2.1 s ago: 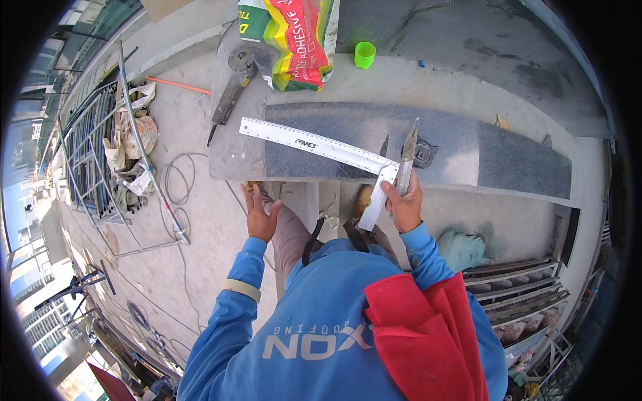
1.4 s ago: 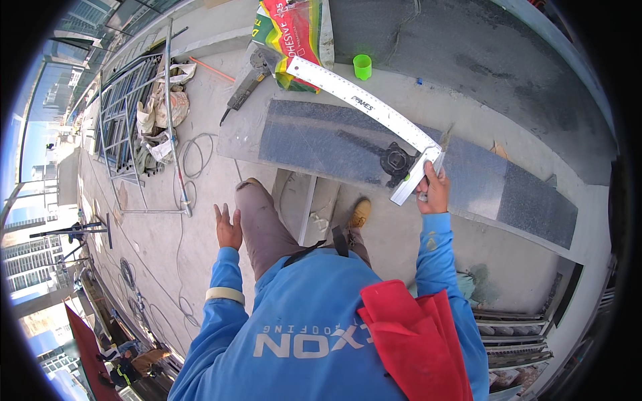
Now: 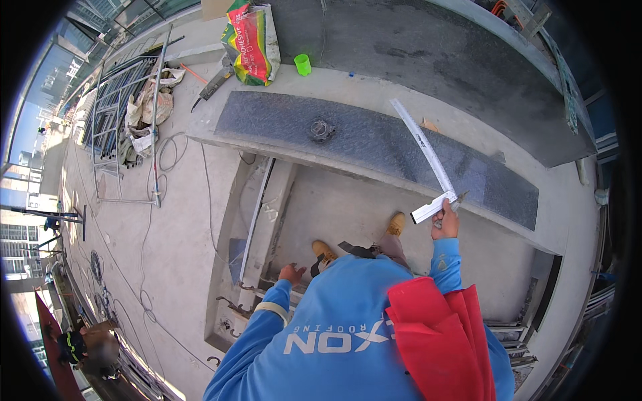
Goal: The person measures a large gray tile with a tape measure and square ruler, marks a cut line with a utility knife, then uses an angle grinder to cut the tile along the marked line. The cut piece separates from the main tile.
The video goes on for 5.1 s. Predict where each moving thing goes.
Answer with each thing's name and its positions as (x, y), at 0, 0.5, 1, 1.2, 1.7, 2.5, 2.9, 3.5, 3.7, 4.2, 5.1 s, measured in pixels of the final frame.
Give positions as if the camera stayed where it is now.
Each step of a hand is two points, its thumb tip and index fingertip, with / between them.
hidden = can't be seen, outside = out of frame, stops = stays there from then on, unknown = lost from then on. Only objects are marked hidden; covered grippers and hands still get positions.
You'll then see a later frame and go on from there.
white L-shaped square ruler: (429, 154) (422, 158) (405, 157) stops
metal utility knife: (456, 204) (467, 176) (477, 178) (492, 185) (518, 180) (543, 214) (546, 230) (538, 213) (537, 213) (536, 227) (538, 229)
black tape measure with green tape: (321, 130) (321, 130) (315, 129) (356, 124) (504, 196) (538, 221) (508, 217) (500, 213) (499, 215) stops
left hand: (305, 266)/(293, 262) (326, 154)/(310, 142) (329, 131)/(305, 121) (370, 121)/(352, 118) (509, 182)/(505, 193) (542, 227)/(535, 220) (512, 219)/(505, 215) (495, 209)/(489, 210) (494, 208)/(486, 209) (500, 211)/(491, 211) (503, 213)/(494, 212)
right hand: (446, 200)/(444, 201) (454, 180)/(453, 181) (470, 184)/(469, 187) (485, 191)/(481, 193) (518, 188)/(512, 188) (541, 217)/(538, 219) (542, 227)/(541, 230) (533, 218)/(533, 220) (532, 218)/(531, 222) (535, 240)/(537, 232) (533, 224)/(534, 229)

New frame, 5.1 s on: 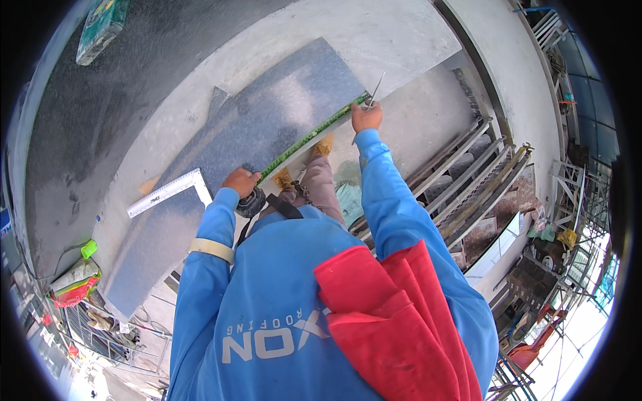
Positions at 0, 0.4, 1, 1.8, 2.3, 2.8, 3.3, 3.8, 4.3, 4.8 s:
metal utility knife: (372, 98) (370, 93) (369, 92) (317, 150) stops
right hand: (352, 104)/(364, 104) (351, 100)/(361, 103) (358, 103)/(366, 99) (336, 173)/(320, 146) (334, 171)/(318, 145) stops

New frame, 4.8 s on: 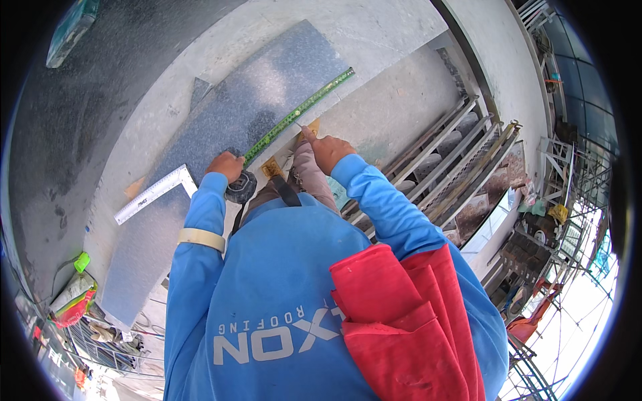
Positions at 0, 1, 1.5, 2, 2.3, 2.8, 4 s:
white L-shaped square ruler: (150, 194) (150, 194) (150, 194) (150, 194) (151, 160) (275, 114) (254, 55)
metal utility knife: (304, 130) (351, 135) (362, 185) (375, 137) (375, 126) (326, 135) (271, 145)
black tape measure with green tape: (240, 186) (241, 180) (214, 168) (151, 219) stops
left hand: (242, 158)/(231, 163) (250, 151)/(244, 161) (196, 133)/(197, 129) (152, 173)/(138, 178) (227, 152)/(203, 151) (278, 177)/(268, 158) (224, 139)/(240, 129)
right hand: (322, 151)/(306, 128) (360, 154)/(353, 127) (364, 200)/(363, 177) (372, 151)/(378, 121) (377, 143)/(381, 109) (314, 149)/(319, 140) (256, 170)/(261, 146)

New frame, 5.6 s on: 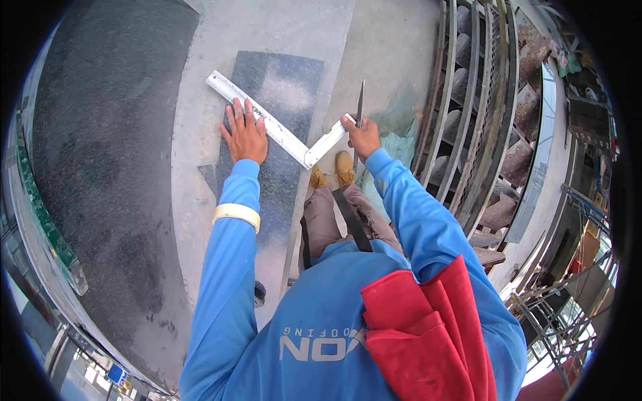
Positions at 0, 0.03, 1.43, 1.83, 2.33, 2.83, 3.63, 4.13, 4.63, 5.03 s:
white L-shaped square ruler: (264, 119) (265, 119) (272, 103) (283, 112) (277, 108) (286, 116) (294, 109) (295, 107) (290, 111) (291, 112)
metal utility knife: (359, 112) (360, 112) (329, 141) (336, 146) (328, 145) (333, 148) (340, 142) (343, 141) (338, 143) (337, 148)
left hand: (261, 120)/(247, 101) (263, 119)/(249, 100) (263, 90)/(252, 71) unknown
right hand: (342, 120)/(343, 122) (342, 119)/(344, 121) (304, 149)/(312, 144) (313, 152)/(321, 146) (304, 151)/(312, 148) (311, 153)/(318, 150) (320, 149)/(326, 142) (322, 146)/(328, 140) (317, 150)/(324, 144) (320, 156)/(326, 149)

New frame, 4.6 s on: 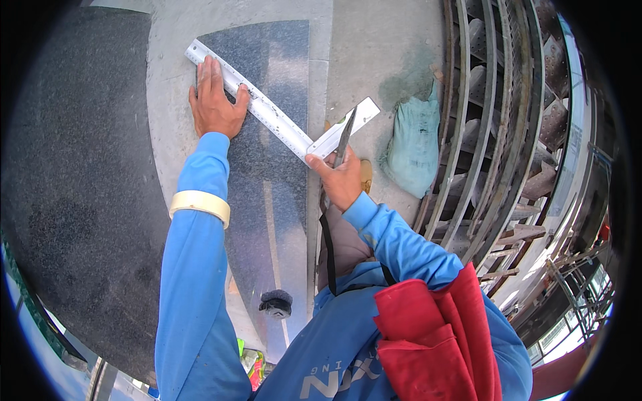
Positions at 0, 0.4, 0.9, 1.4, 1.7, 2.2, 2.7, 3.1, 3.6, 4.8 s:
white L-shaped square ruler: (254, 101) (252, 105) (251, 109) (242, 107) (232, 108) (217, 116) (233, 111) (248, 103) (254, 100) (236, 108)
metal utility knife: (344, 139) (343, 149) (416, 165) (394, 175) (404, 166) (342, 162) (332, 154) (343, 144) (350, 142) (325, 164)
left hand: (241, 87)/(216, 60) (242, 89)/(214, 60) (235, 92)/(204, 61) (227, 94)/(194, 60) (219, 93)/(183, 60) (205, 100)/(171, 69) (222, 97)/(192, 66) (235, 89)/(208, 58) unknown
right hand: (309, 158)/(321, 143) (314, 168)/(325, 153) (403, 192)/(410, 167) (386, 206)/(394, 173) (393, 205)/(402, 169) (321, 194)/(341, 166) (301, 181)/(312, 171) (313, 171)/(322, 162) (320, 169)/(328, 157) (334, 201)/(336, 157)

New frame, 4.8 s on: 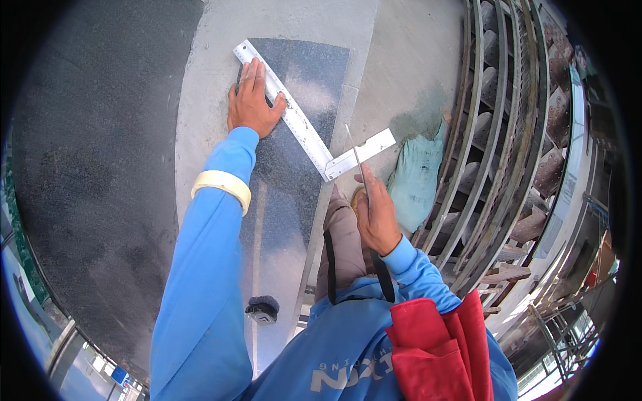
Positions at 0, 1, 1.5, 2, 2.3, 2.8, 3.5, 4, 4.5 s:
white L-shaped square ruler: (289, 110) (279, 114) (258, 111) (254, 112) (254, 108) (258, 110) (267, 119) (275, 116) (260, 120)
metal utility knife: (359, 165) (327, 171) (248, 88) (239, 83) (243, 85) (258, 99) (220, 48) (230, 50) (301, 172)
left hand: (278, 96)/(260, 64) (268, 99)/(250, 68) (250, 99)/(231, 67) (246, 99)/(225, 68) (246, 99)/(226, 67) (250, 101)/(229, 68) (254, 102)/(233, 69) (262, 102)/(243, 71) (247, 106)/(229, 74)
right hand: (359, 197)/(369, 161) (353, 211)/(337, 174) (271, 120)/(260, 87) (264, 114)/(251, 83) (269, 120)/(256, 87) (278, 126)/(264, 94) (243, 85)/(236, 57) (254, 86)/(247, 56) (330, 214)/(313, 174)

